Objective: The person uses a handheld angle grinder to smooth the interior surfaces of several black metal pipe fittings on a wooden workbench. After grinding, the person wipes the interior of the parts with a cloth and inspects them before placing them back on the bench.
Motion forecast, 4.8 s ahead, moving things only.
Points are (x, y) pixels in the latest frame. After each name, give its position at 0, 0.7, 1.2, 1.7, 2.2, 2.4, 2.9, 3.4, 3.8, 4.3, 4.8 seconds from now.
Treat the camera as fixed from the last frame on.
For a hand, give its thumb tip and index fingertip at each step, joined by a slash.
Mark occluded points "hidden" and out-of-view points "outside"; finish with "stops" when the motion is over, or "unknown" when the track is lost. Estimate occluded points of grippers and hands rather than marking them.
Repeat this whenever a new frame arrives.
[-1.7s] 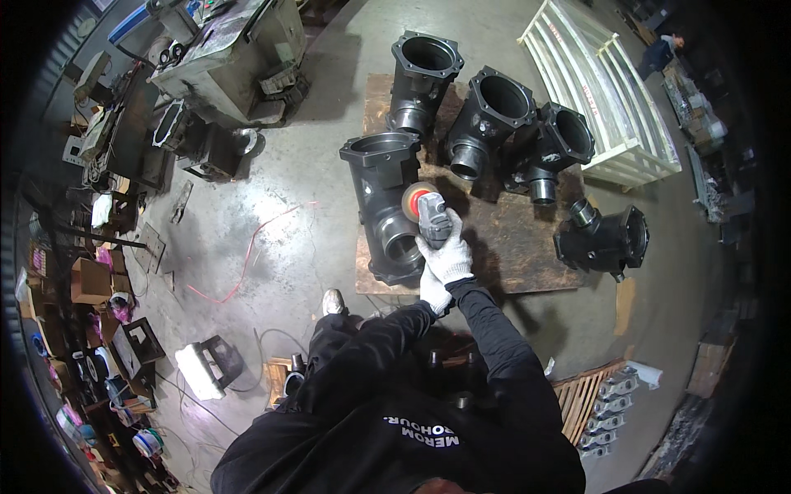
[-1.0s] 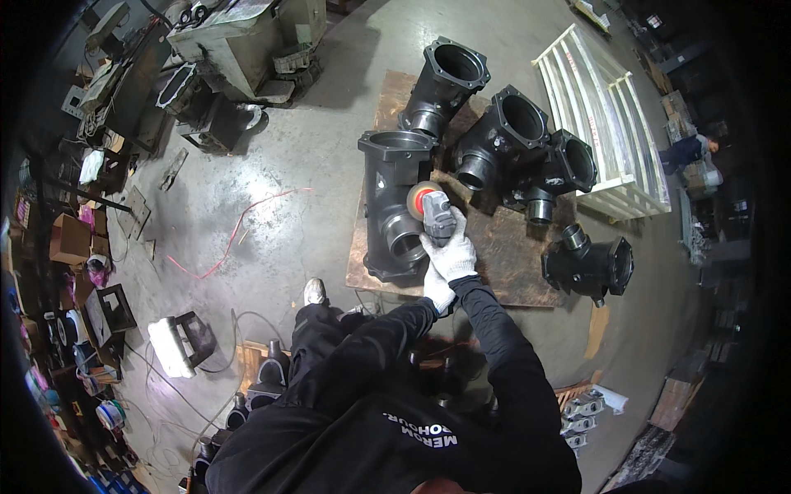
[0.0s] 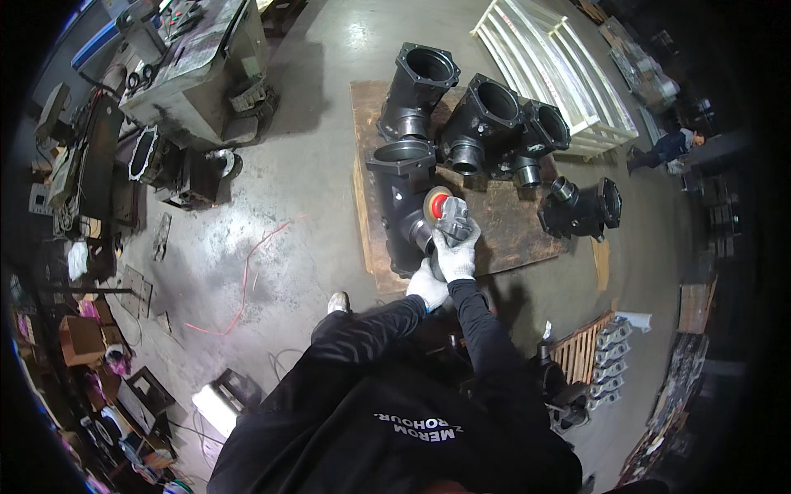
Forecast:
angle grinder with red wire cup brush: (451, 226) (432, 229) (433, 237) (419, 247) (443, 240) (442, 239) (451, 252) (399, 251) (392, 283) (403, 296) (405, 296)
left hand: (458, 277)/(427, 257) (418, 283)/(395, 254) (410, 290)/(391, 261) (397, 299)/(379, 266) (418, 289)/(400, 258) (423, 289)/(403, 261) (425, 303)/(407, 269) (380, 299)/(363, 275) (361, 321)/(355, 301) (374, 328)/(371, 310) (375, 323)/(371, 309)
right hand: (435, 232)/(468, 218) (413, 227)/(450, 230) (411, 234)/(449, 241) (399, 246)/(437, 252) (423, 235)/(458, 243) (424, 235)/(461, 241) (430, 248)/(468, 254) (380, 249)/(419, 252) (379, 283)/(408, 291) (396, 287)/(412, 301) (399, 287)/(413, 301)

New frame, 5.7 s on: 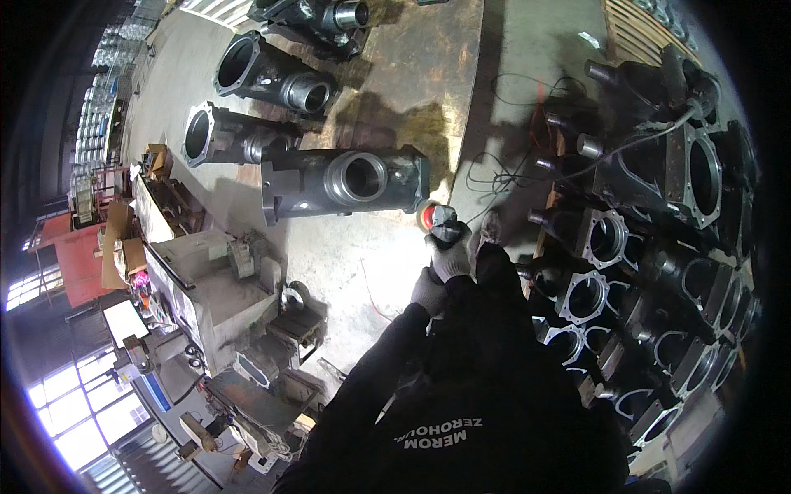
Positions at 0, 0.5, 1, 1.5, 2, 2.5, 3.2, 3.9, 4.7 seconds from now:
angle grinder with red wire cup brush: (445, 228) (443, 184) (464, 204) (484, 168) (531, 167) (557, 160) (487, 96) (432, 73) (426, 69)
left hand: (453, 280)/(436, 271) (453, 241)/(436, 231) (478, 260)/(453, 251) (489, 232)/(462, 220) (415, 238)/(404, 231) (288, 217)/(276, 215) (279, 168)/(275, 184) (270, 177)/(271, 192) (272, 184)/(266, 196)
right hand: (424, 231)/(455, 217) (424, 193)/(454, 183) (447, 219)/(465, 207) (464, 181)/(499, 159) (520, 145)/(532, 141) (545, 137)/(581, 126) (473, 97)/(490, 53) (433, 84)/(414, 66) (469, 129)/(466, 105)

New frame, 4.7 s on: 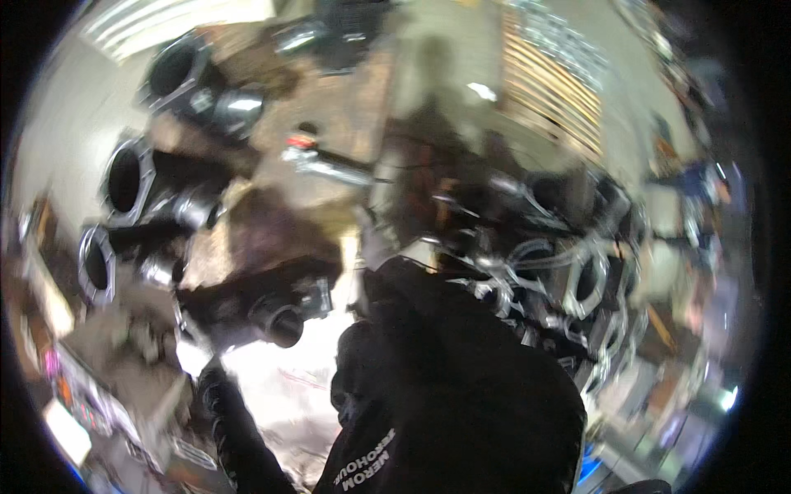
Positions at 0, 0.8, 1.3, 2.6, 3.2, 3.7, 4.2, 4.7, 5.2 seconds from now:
long dark straight grinder: hidden (601, 186) (608, 188) (324, 301) (317, 292) (325, 307) (320, 297) (338, 313) (312, 289)
left hand: (186, 317)/(180, 322) (249, 388)/(233, 384) outside (304, 290)/(310, 282) (294, 276)/(304, 261) (304, 289)/(311, 281) (302, 282)/(307, 275) (318, 300)/(324, 292) (290, 274)/(298, 261)
right hand: (364, 229)/(362, 205) (583, 182)/(599, 198) (598, 205)/(586, 195) (341, 325)/(317, 300) (329, 326)/(311, 293) (346, 339)/(320, 307) (341, 329)/(316, 296) (364, 337)/(332, 309) (323, 325)/(302, 297)

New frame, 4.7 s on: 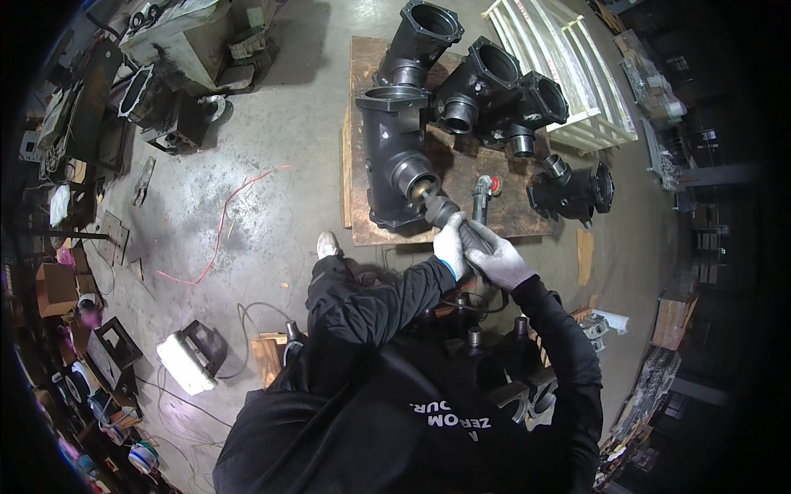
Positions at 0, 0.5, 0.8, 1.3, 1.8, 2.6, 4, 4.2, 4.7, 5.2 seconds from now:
long dark straight grinder: (461, 228) (447, 208) (457, 226) (452, 226) (446, 219) (446, 213) (444, 212) (455, 223) (458, 227) (447, 209)
left hand: (461, 213)/(465, 216) (440, 190)/(450, 195) (454, 210)/(458, 214) (451, 207)/(456, 213) (438, 200)/(442, 205) (444, 196)/(449, 202) (440, 194)/(448, 200) (452, 206)/(457, 210) (455, 211)/(458, 215) (444, 192)/(450, 197)
right hand: (469, 249)/(466, 223) (448, 219)/(447, 201) (462, 248)/(461, 220) (456, 247)/(457, 219) (446, 239)/(449, 212) (445, 231)/(450, 207) (444, 229)/(452, 204) (455, 242)/(460, 217) (462, 248)/(464, 223) (450, 224)/(454, 204)

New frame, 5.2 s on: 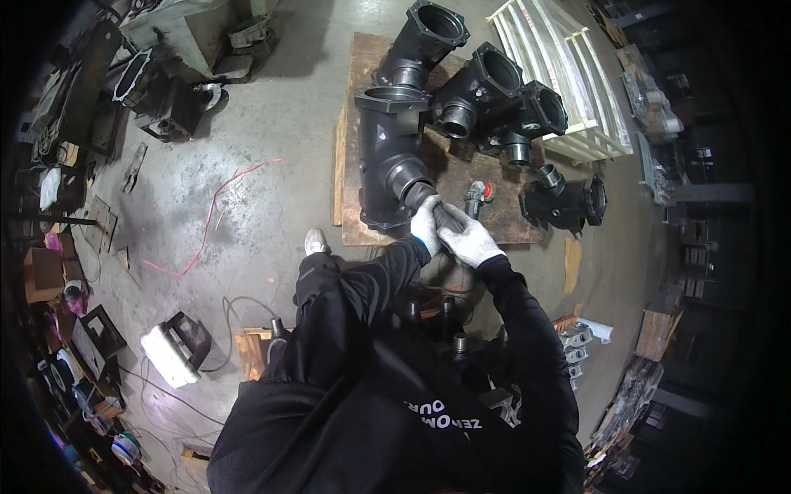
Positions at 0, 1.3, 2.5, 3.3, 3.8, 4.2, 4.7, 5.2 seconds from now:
black flanged metal pipe fitting: (392, 158) (392, 158) (392, 158) (391, 134) (389, 163) (393, 175) (421, 203) (405, 196)
long dark straight grinder: (440, 215) (442, 213) (457, 266) (479, 252) (457, 294) (476, 283) (476, 315) (487, 303)
left hand: (438, 197)/(444, 203) (436, 195)/(441, 200) (461, 249)/(461, 255) (444, 167)/(437, 160) (361, 121)/(365, 113) (369, 151)/(363, 136) (418, 170)/(428, 152) (426, 164)/(446, 162)
right hand: (443, 230)/(447, 210) (443, 229)/(445, 209) (461, 290)/(466, 265) (463, 278)/(457, 271) (444, 314)/(435, 311) (465, 301)/(456, 301) (456, 339)/(456, 332) (468, 333)/(487, 315)

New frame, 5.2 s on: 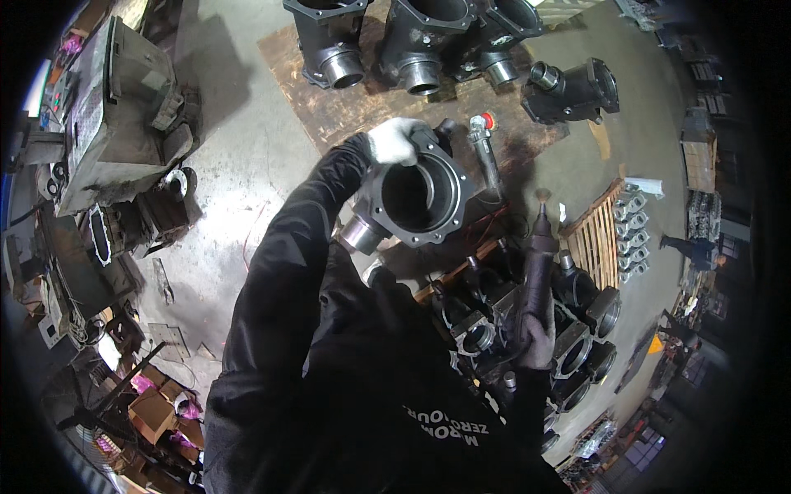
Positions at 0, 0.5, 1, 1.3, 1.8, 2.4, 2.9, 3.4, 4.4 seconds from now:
long dark straight grinder: (536, 280) (548, 258) (465, 195) (448, 172) (435, 169) (436, 182) (439, 182) (446, 183) (543, 220)
left hand: (414, 162)/(434, 143) (505, 266)/(515, 254) (451, 173)/(479, 167) (438, 154)/(463, 139) (419, 155)/(435, 134) (416, 168)/(435, 144) (422, 169)/(443, 143) (427, 168)/(455, 141) (524, 194)/(537, 185)
right hand: (527, 322)/(540, 288) (559, 313)/(576, 249) (468, 228)/(461, 184) (447, 199)/(437, 164) (445, 198)/(427, 169) (444, 210)/(426, 177) (446, 214)/(431, 180) (459, 211)/(435, 175) (569, 252)/(549, 202)

